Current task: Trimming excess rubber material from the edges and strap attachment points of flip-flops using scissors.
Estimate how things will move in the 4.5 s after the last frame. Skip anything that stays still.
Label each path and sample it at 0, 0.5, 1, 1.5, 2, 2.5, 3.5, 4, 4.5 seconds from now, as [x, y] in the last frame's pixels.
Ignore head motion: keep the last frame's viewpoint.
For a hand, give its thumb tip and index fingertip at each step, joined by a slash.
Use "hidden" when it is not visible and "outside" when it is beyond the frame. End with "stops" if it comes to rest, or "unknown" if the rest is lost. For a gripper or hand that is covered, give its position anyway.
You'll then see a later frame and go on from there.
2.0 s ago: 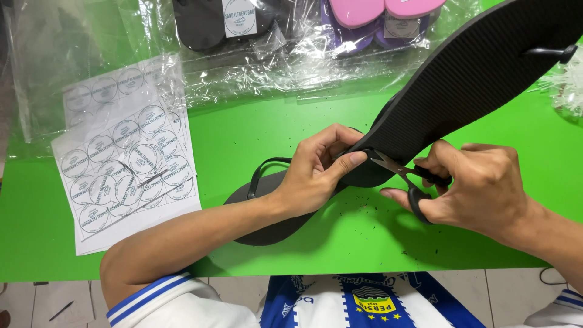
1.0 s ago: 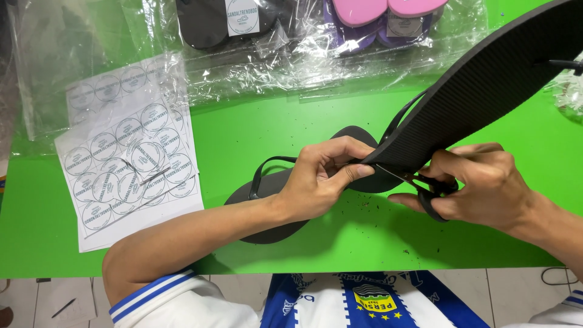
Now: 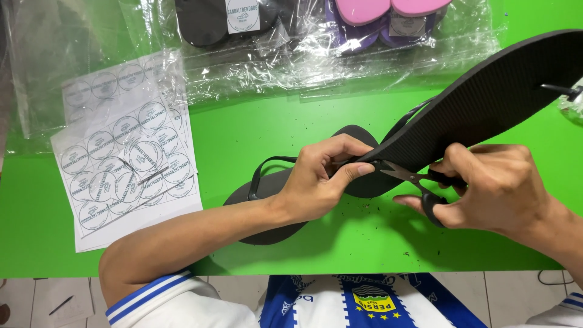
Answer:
black flip-flop: [460, 117] [431, 123] [426, 140] [422, 151] [424, 160] [420, 155] [412, 161] stops
black-handled scissors: [413, 178] [411, 177] [412, 174] [414, 177] [417, 184] [424, 175] [425, 176] [425, 172] [427, 176]
left hand: [371, 167]/[377, 159] [381, 178]/[373, 153] [376, 167]/[369, 156] [374, 166]/[373, 157] [379, 174]/[378, 164] [374, 172]/[383, 147] [375, 173]/[372, 151] [376, 171]/[371, 149] [376, 175]/[373, 154]
right hand: [401, 202]/[456, 180] [397, 204]/[444, 175] [406, 201]/[450, 170] [410, 203]/[454, 175] [412, 209]/[448, 182] [414, 201]/[456, 180] [419, 218]/[466, 178] [422, 207]/[471, 172] [421, 211]/[458, 170]

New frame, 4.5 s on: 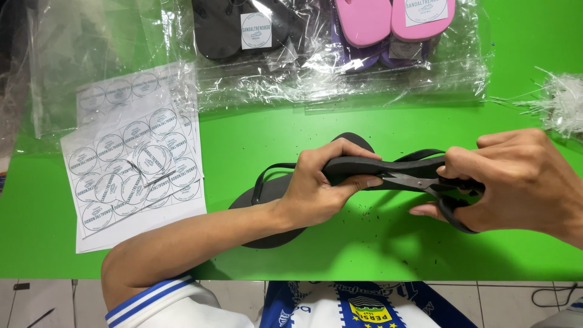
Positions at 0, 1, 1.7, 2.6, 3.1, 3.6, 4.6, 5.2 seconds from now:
black flip-flop: [412, 169] [416, 179] [416, 181] [415, 178] [413, 171] [412, 149] [408, 118] [378, 173]
black-handled scissors: [425, 185] [436, 190] [436, 190] [432, 185] [426, 183] [484, 140] [470, 133] [441, 169]
left hand: [379, 181]/[376, 161] [384, 191]/[383, 169] [384, 192]/[382, 171] [382, 188]/[380, 169] [381, 181]/[383, 158] [371, 160]/[371, 141] [393, 232]/[402, 211] [354, 129]/[356, 97]
right hand: [420, 218]/[455, 180] [427, 216]/[472, 184] [433, 212]/[469, 183] [428, 206]/[466, 178] [419, 201]/[466, 179] [456, 164]/[504, 122] [426, 155]/[458, 116] [413, 191]/[429, 144]

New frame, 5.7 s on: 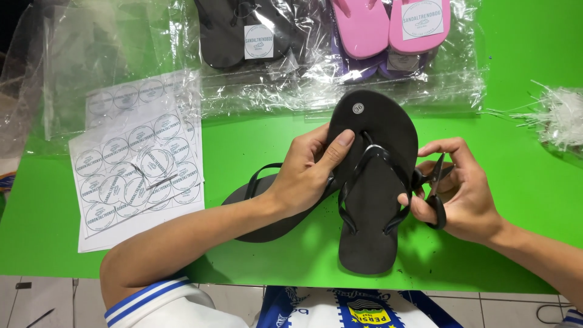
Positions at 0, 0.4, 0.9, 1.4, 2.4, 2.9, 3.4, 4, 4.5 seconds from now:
black flip-flop: [372, 180] [387, 162] [385, 181] [386, 193] [377, 207] [375, 203] [373, 200] [376, 198] [382, 191]
black-handled scissors: [433, 179] [440, 181] [436, 177] [446, 172] [445, 184] [444, 184] [439, 183] [442, 182] [439, 177]
left hand: [349, 136]/[359, 138] [396, 146]/[393, 133] [406, 156]/[404, 151] [405, 174]/[411, 170] [398, 190]/[404, 189] [395, 189]/[403, 188] [398, 185]/[401, 179] [400, 184]/[403, 177] [407, 173]/[406, 165]
right hand: [406, 201]/[424, 157] [406, 191]/[439, 151] [431, 193]/[459, 160] [469, 170]/[476, 158] [470, 184]/[466, 169] [460, 189]/[467, 172] [440, 208]/[469, 174] [439, 193]/[474, 180] [425, 201]/[474, 178]

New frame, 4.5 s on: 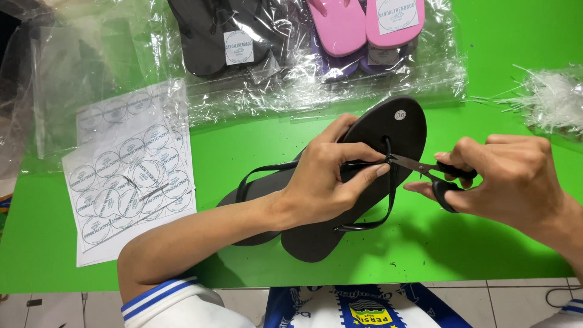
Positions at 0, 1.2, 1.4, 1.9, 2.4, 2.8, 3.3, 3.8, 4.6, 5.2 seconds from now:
black flip-flop: [363, 187] [374, 173] [378, 178] [427, 111] [386, 149] [446, 103] [443, 116] [415, 106] [346, 69] [360, 99]
black-handled scissors: [423, 169] [458, 128] [462, 124] [546, 82] [493, 112] [564, 94] [564, 93] [539, 98] [412, 173] [414, 175]
left hand: [385, 167]/[384, 159] [364, 132]/[364, 102] [377, 142]/[376, 121] [371, 132]/[386, 137] [392, 122]/[383, 114] [395, 202]/[389, 104] [405, 193]/[409, 154] [397, 152]/[404, 124] [363, 120]/[359, 96] [379, 143]/[379, 131]
right hand: [411, 193]/[457, 166] [423, 150]/[441, 125] [425, 150]/[442, 122] [489, 86]/[523, 72] [444, 129]/[472, 105] [515, 80]/[557, 69] [519, 80]/[568, 69] [495, 111]/[507, 94] [392, 201]/[410, 172] [391, 198]/[420, 174]

